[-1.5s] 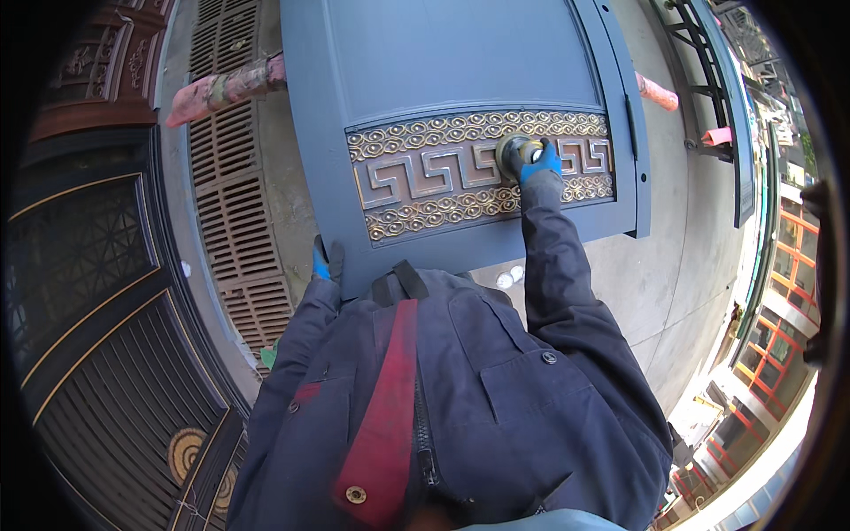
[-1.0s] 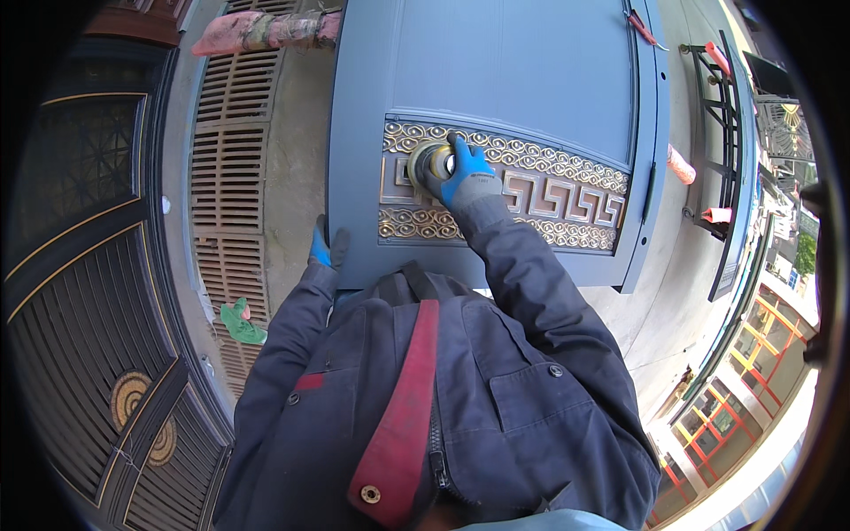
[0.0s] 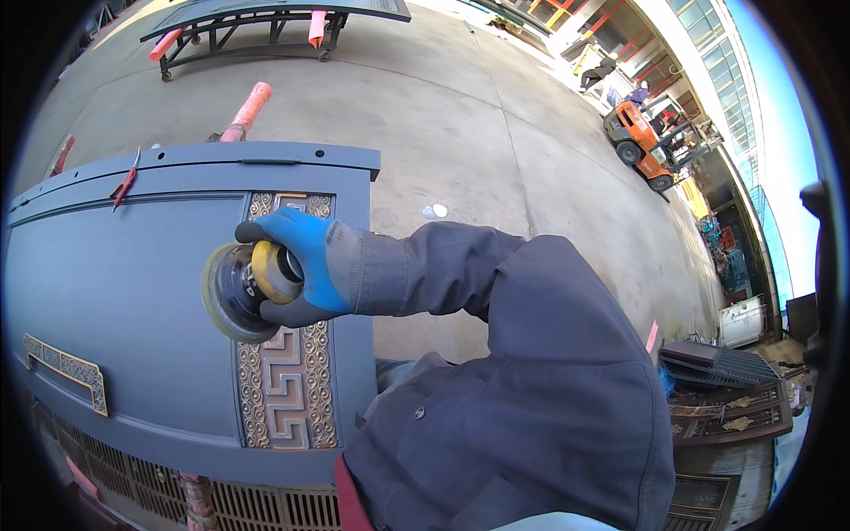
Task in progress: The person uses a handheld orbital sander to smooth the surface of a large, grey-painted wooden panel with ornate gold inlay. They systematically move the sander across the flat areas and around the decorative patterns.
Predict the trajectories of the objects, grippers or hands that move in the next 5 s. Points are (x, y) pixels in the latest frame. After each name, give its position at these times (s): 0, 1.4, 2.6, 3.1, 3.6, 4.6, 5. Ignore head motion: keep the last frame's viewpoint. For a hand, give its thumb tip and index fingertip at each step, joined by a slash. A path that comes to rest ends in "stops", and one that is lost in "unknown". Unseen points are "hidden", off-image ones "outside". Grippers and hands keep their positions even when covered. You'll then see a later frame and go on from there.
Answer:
yellow and black orbital sander: (252, 284) (405, 222) (414, 90) (419, 106) (471, 145) (440, 315) (382, 410)
thin yellow air hose: hidden (400, 248) (402, 208) (472, 140) (577, 210) (329, 310) (329, 310)
left hand: (308, 434)/(303, 434) (410, 287)/(399, 280) (459, 103)/(451, 105) (461, 110)/(453, 112) (502, 163)/(501, 156) (453, 294)/(430, 286) (418, 375)/(397, 357)
right hand: (281, 317)/(253, 235) (421, 232)/(392, 197) (410, 189)/(415, 192) (479, 121)/(471, 127) (582, 188)/(579, 189) (465, 324)/(414, 284) (392, 411)/(353, 377)

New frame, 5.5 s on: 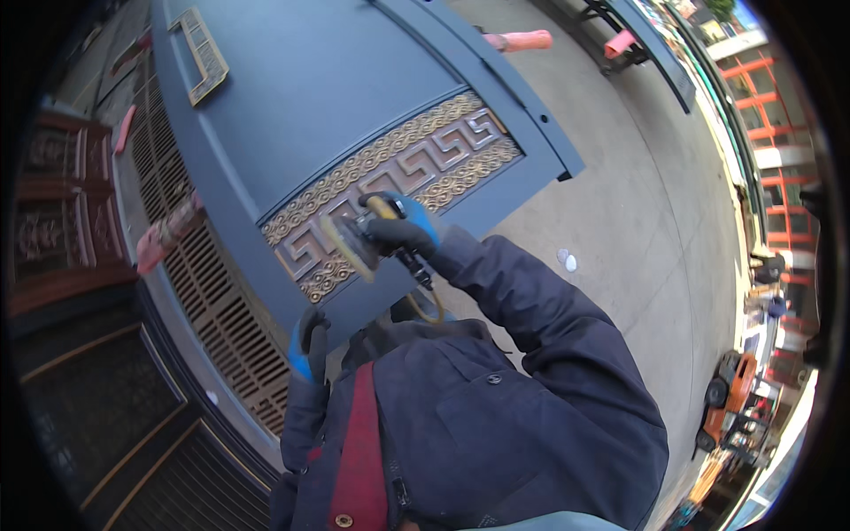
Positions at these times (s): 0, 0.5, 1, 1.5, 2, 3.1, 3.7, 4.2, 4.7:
yellow and black orbital sander: (364, 234) (314, 227) (292, 229) (291, 231) (288, 233) (316, 217) (330, 202) (347, 192) (357, 189)
left hand: (318, 333)/(311, 312) (293, 314)/(286, 313) (307, 312)/(289, 304) (311, 313)/(298, 308) (300, 312)/(285, 304) (304, 315)/(291, 307) (304, 313)/(288, 309) (310, 316)/(295, 313) (315, 321)/(293, 314)
right hand: (376, 227)/(364, 202) (315, 236)/(319, 193) (292, 237)/(292, 200) (290, 239)/(287, 205) (289, 241)/(285, 207) (313, 224)/(316, 187) (324, 210)/(335, 173) (340, 197)/(351, 161) (350, 194)/(361, 157)

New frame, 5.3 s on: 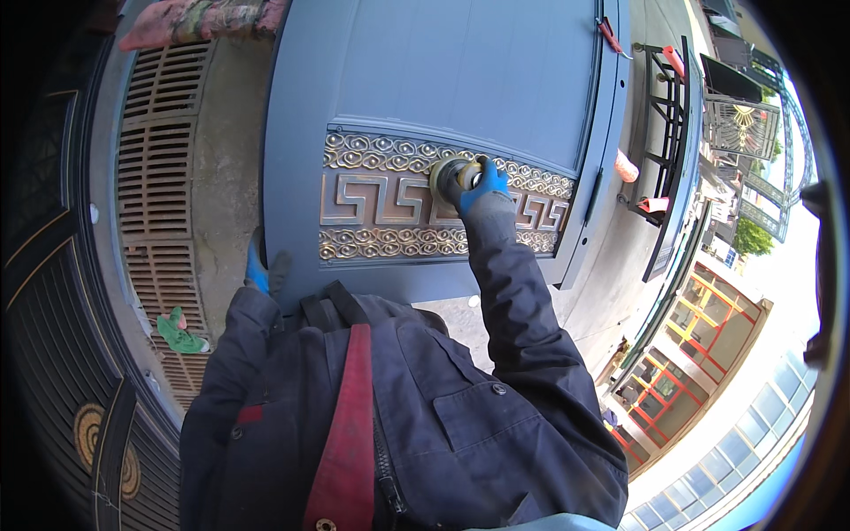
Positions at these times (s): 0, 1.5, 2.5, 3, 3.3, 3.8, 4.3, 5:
yellow and black orbital sander: (457, 178) (487, 184) (508, 182) (509, 183) (526, 186) (529, 189) (539, 195) (545, 196)
left hand: (286, 251)/(264, 226) (268, 250)/(253, 232) (267, 243)/(254, 232) (248, 286)/(227, 295) (240, 279)/(224, 280) (210, 271)/(221, 261) (199, 273)/(206, 265) (204, 275)/(207, 270)
right hand: (449, 182)/(483, 160) (482, 189)/(511, 167) (507, 184)/(532, 167) (507, 190)/(527, 165) (521, 189)/(544, 169) (526, 193)/(547, 176) (536, 196)/(558, 179) (543, 197)/(564, 186)

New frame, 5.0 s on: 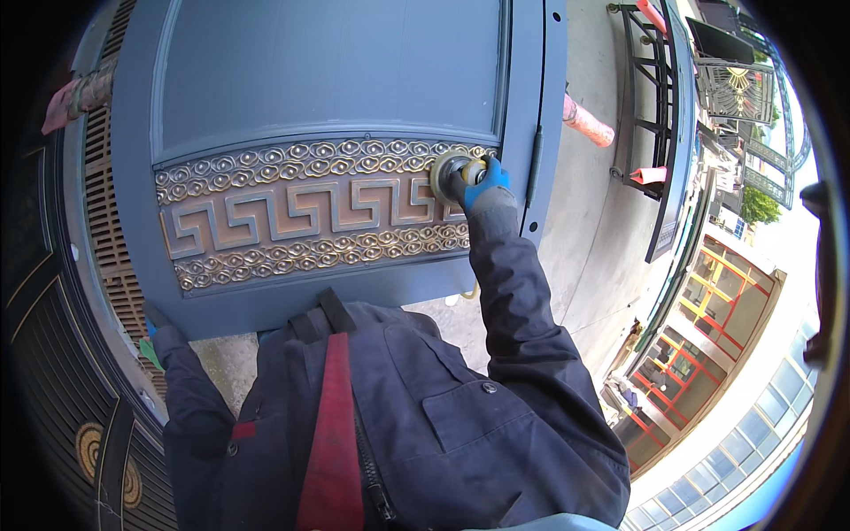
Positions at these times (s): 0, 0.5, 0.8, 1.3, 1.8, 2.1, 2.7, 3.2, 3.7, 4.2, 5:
yellow and black orbital sander: (458, 175) (465, 172) (458, 173) (473, 178) (479, 171) (475, 178) (469, 178) (402, 205) (273, 226) (206, 173) (195, 165)
left hand: (144, 304)/(152, 298) (144, 302)/(150, 296) (142, 303)/(150, 297) (146, 302)/(152, 299) (146, 303)/(152, 300) (146, 302)/(152, 300) (147, 301)/(153, 298) (150, 293)/(151, 287) (162, 290)/(160, 277) (185, 284)/(174, 271) (189, 287)/(176, 273)
right hand: (451, 177)/(487, 158) (458, 173)/(492, 158) (454, 176)/(486, 152) (465, 175)/(500, 160) (475, 167)/(506, 156) (474, 175)/(503, 162) (465, 176)/(496, 161) (402, 214)/(420, 172) (269, 239)/(285, 191) (203, 201)/(218, 144) (196, 186)/(196, 135)

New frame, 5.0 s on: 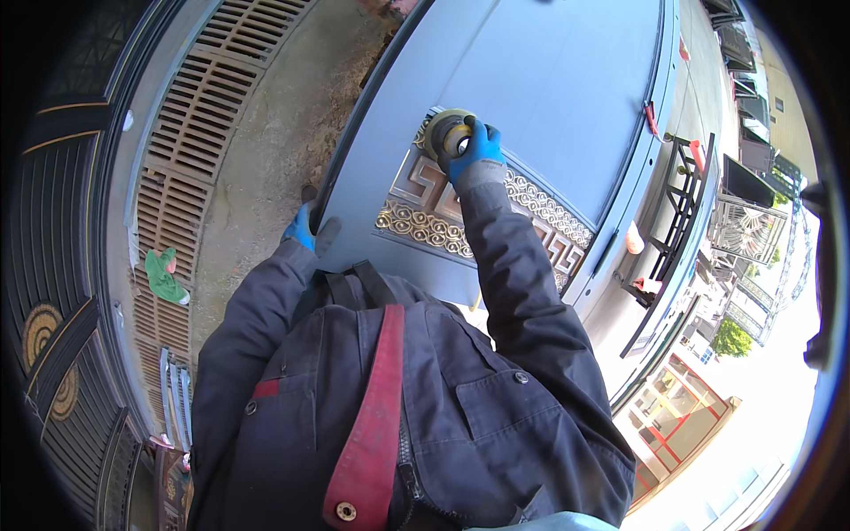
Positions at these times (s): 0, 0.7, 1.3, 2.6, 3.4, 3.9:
yellow and black orbital sander: (452, 137) (455, 130) (458, 135) (483, 148) (498, 156) (510, 171)
right hand: (441, 152)/(468, 118) (440, 146)/(474, 114) (440, 151)/(476, 120) (472, 161)/(502, 133) (489, 171)/(515, 143) (499, 182)/(529, 157)

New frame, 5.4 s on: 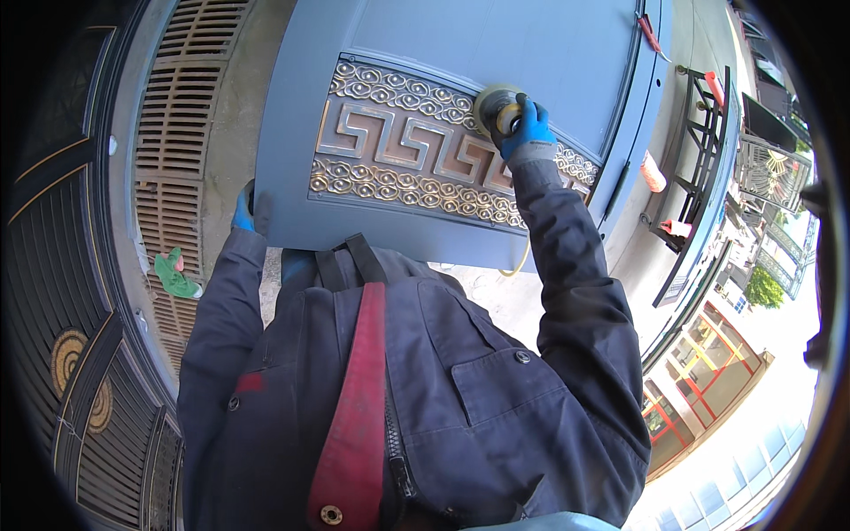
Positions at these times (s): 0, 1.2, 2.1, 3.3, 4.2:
yellow and black orbital sander: (502, 113) (512, 122) (515, 115) (541, 133) (571, 142)
left hand: (265, 193)/(256, 181) (261, 216)/(239, 217) (254, 212)/(273, 196) (259, 210)/(276, 196) (250, 211)/(267, 195)
right hand: (492, 130)/(518, 97) (512, 137)/(530, 103) (513, 132)/(530, 99) (538, 145)/(557, 115) (558, 154)/(582, 129)

